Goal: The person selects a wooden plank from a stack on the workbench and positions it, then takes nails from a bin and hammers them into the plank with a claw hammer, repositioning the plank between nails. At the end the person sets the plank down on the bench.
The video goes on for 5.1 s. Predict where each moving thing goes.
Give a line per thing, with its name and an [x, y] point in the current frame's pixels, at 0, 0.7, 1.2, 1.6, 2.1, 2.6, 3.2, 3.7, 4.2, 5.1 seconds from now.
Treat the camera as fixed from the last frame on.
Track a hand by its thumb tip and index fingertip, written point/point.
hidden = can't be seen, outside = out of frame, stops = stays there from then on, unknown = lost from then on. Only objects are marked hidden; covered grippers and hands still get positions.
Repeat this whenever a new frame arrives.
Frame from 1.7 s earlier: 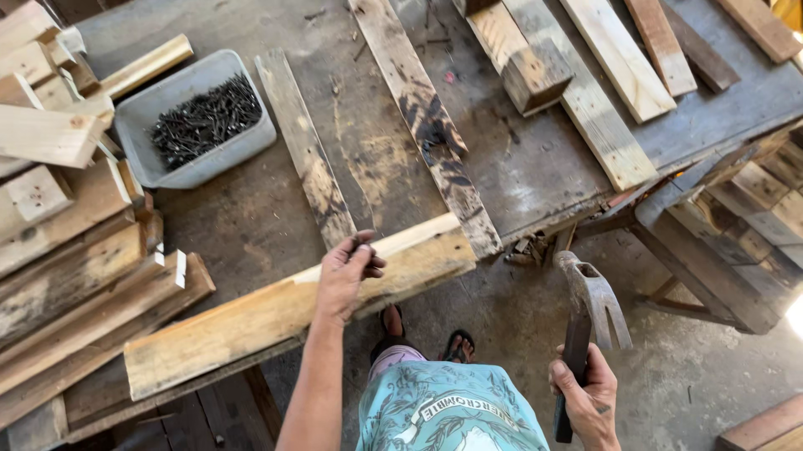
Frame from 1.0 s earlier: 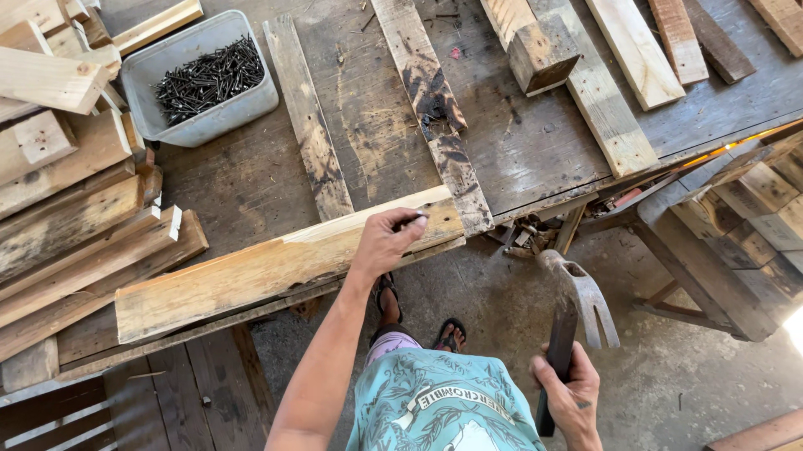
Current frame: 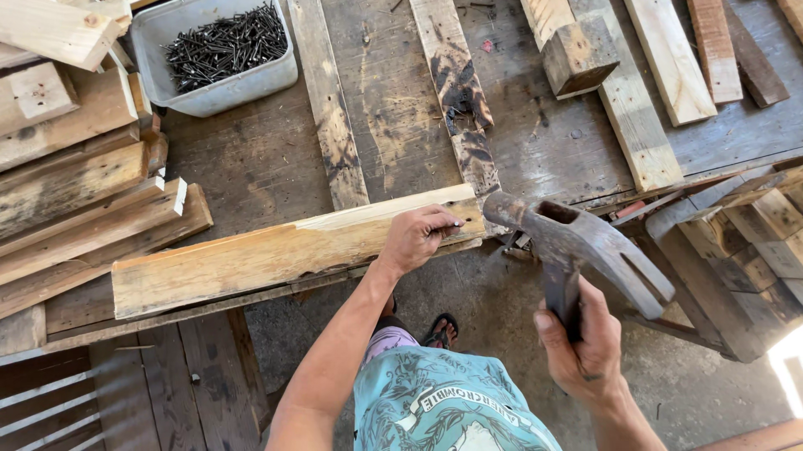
claw hammer: [561, 276] [553, 288] [532, 318] [501, 310] [497, 300] [521, 295] [528, 263] [520, 266] [511, 258] [708, 341]
left hand: [455, 230]/[459, 224] [460, 248]/[453, 206] [415, 257]/[406, 192] [408, 261]/[397, 196] [415, 260]/[399, 196] [426, 257]/[410, 199] [440, 254]/[421, 184] [436, 249]/[419, 183] [436, 249]/[421, 184] [442, 251]/[420, 184]
right hand: [543, 314]/[565, 274] [536, 313]/[552, 283] [521, 327]/[527, 307] [495, 314]/[493, 298] [489, 303]/[488, 292] [509, 308]/[516, 290] [528, 289]/[538, 257] [520, 286]/[529, 258] [524, 279]/[545, 277] [618, 301]/[641, 293]

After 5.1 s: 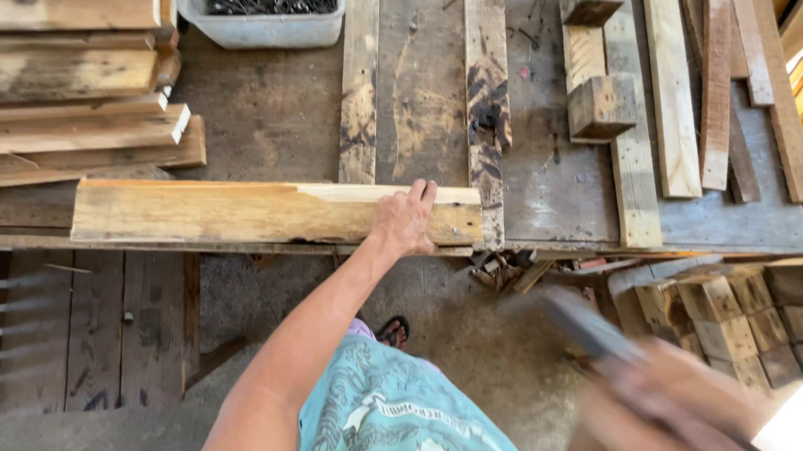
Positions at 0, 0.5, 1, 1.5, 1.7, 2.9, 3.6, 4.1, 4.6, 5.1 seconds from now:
claw hammer: [665, 395] [533, 260] [550, 286] [510, 267] [524, 232] [529, 228] [505, 277] [324, 260] [304, 263] [315, 248]
long yellowish wooden plank: [279, 213] [282, 209] [286, 203] [304, 210] [311, 210] [306, 215] [306, 212] [297, 214] [286, 214] [251, 209]
left hand: [429, 255]/[427, 184] [430, 246]/[428, 176] [431, 236]/[434, 173] [317, 221]/[300, 189] [103, 198]/[98, 185] [187, 245]/[166, 170] [164, 253]/[149, 171] [153, 252]/[156, 170] [170, 254]/[152, 177] [163, 235]/[150, 214]
right hand: [593, 341]/[615, 338] [497, 282]/[510, 283] [509, 281]/[526, 278] [487, 274]/[501, 279] [493, 231]/[515, 231] [502, 217]/[513, 229] [494, 232]/[517, 237] [305, 284]/[318, 272] [286, 287]/[296, 278] [299, 279]/[308, 272]

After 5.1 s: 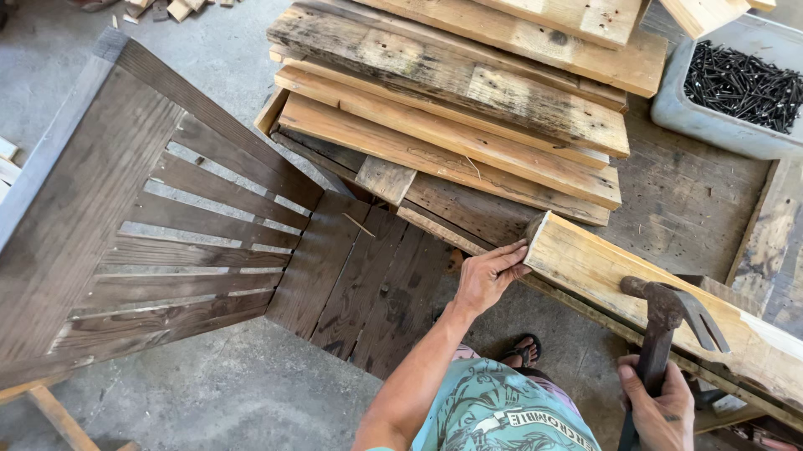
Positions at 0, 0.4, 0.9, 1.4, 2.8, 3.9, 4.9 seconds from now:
claw hammer: [656, 348] [649, 353] [645, 355] [645, 352] [649, 348] [611, 349] [598, 318]
long yellowish wooden plank: [696, 319] [704, 321] [697, 319] [696, 317] [695, 315] [720, 337] [720, 337]
left hand: [526, 268]/[526, 247] [523, 264]/[525, 248] [521, 264]/[524, 248] [520, 264]/[522, 247] [522, 265]/[523, 252] [535, 264]/[539, 253] [537, 261]/[545, 254]
right hand: [622, 367]/[628, 363] [617, 367]/[622, 362] [610, 367]/[619, 365] [611, 367]/[622, 365] [613, 370]/[625, 370] [581, 362]/[592, 364] [590, 353]/[613, 323]

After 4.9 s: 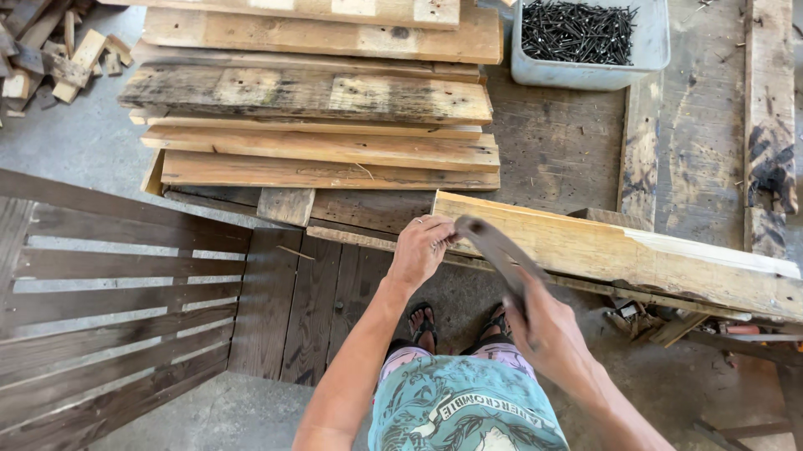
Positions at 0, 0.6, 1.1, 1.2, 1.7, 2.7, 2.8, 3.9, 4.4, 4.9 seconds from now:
claw hammer: [512, 273] [541, 306] [572, 321] [554, 317] [532, 265] [562, 343] [553, 341] [534, 326] [556, 301] [546, 317]
left hand: [452, 238]/[456, 230] [457, 202]/[448, 187] [461, 207]/[457, 198] [463, 207]/[460, 197] [464, 209]/[460, 196] [437, 254]/[424, 232] [441, 257]/[430, 238] stops
right hand: [514, 307]/[525, 274] [526, 329]/[537, 305] [544, 335]/[558, 316] [542, 335]/[551, 318] [530, 296]/[542, 272] [560, 359]/[552, 355] [553, 342]/[538, 341] [528, 299]/[514, 298] [555, 302]/[539, 302] [544, 316]/[528, 313]

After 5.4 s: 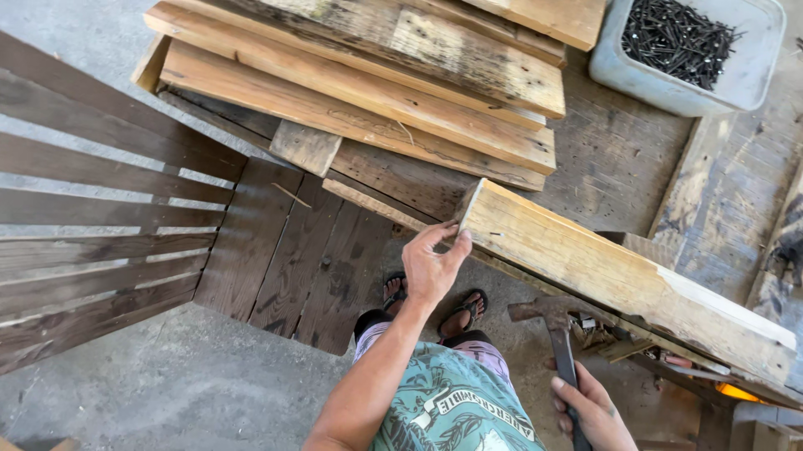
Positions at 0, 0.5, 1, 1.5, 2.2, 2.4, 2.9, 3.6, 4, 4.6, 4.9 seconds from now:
claw hammer: [565, 363] [609, 285] [580, 259] [619, 300] [722, 423] [556, 286] [762, 423] [535, 279] [557, 281] [766, 316] [785, 363]
long yellowish wooden plank: [627, 282] [626, 285] [625, 287] [625, 284] [630, 278] [630, 277] [630, 272] [633, 271] [632, 274] [594, 259] [593, 267]
left hand: [467, 235]/[458, 227] [456, 236]/[452, 227] [454, 241]/[448, 232] [459, 235]/[455, 231] [462, 226]/[456, 223] [464, 224]/[456, 221] [492, 173]/[495, 159] [497, 171]/[503, 151] [496, 169]/[500, 148] [474, 180]/[461, 161] [459, 193]/[444, 176]
right hand: [555, 378]/[547, 364] [590, 295]/[590, 277] [564, 262]/[575, 268] [597, 323]/[609, 303] [661, 380]/[686, 360] [556, 315]/[574, 308] [730, 397]/[714, 405] [520, 300]/[538, 293] [550, 302]/[560, 298] [735, 316]/[774, 309] [759, 346]/[778, 353]

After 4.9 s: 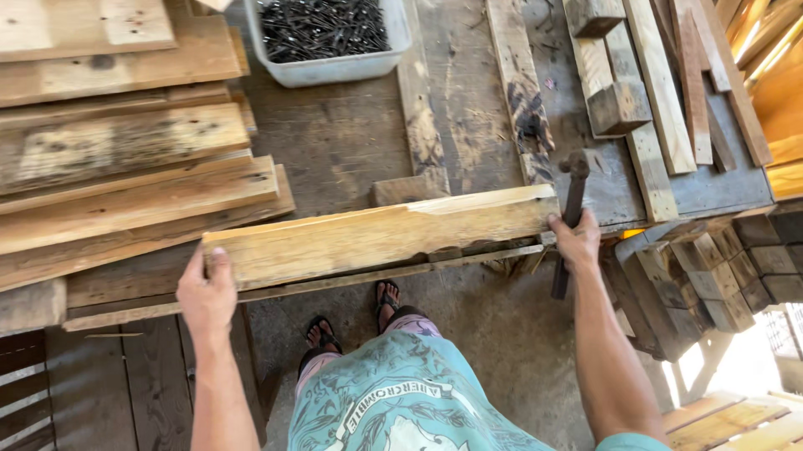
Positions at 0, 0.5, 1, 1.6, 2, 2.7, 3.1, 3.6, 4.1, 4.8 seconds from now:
claw hammer: [572, 215] [570, 228] [561, 228] [555, 233] [558, 239] [564, 201] [555, 169] [330, 219] [336, 219] [373, 237]
long yellowish wooden plank: [386, 236] [409, 248] [413, 243] [406, 272] [403, 279] [416, 249] [421, 233] [411, 234] stops
dark metal nail: hidden hidden hidden hidden hidden [189, 117] [197, 246] [234, 229] [241, 227] [209, 248]
left hand: [222, 249]/[207, 240] [211, 254]/[206, 256] [209, 257]/[206, 251] [308, 83]/[299, 78] [327, 37]/[325, 39] [202, 121]/[210, 122] [209, 254]/[209, 252] [244, 233]/[240, 230] [249, 232]/[246, 229] [217, 254]/[211, 239]
right hand: [549, 214]/[566, 211] [549, 237]/[566, 237] [545, 241]/[563, 245] [532, 249]/[549, 245] [534, 242]/[549, 242] [536, 208]/[547, 202] [542, 183]/[550, 169] [324, 227]/[324, 203] [327, 230]/[327, 211] [367, 258]/[365, 224]

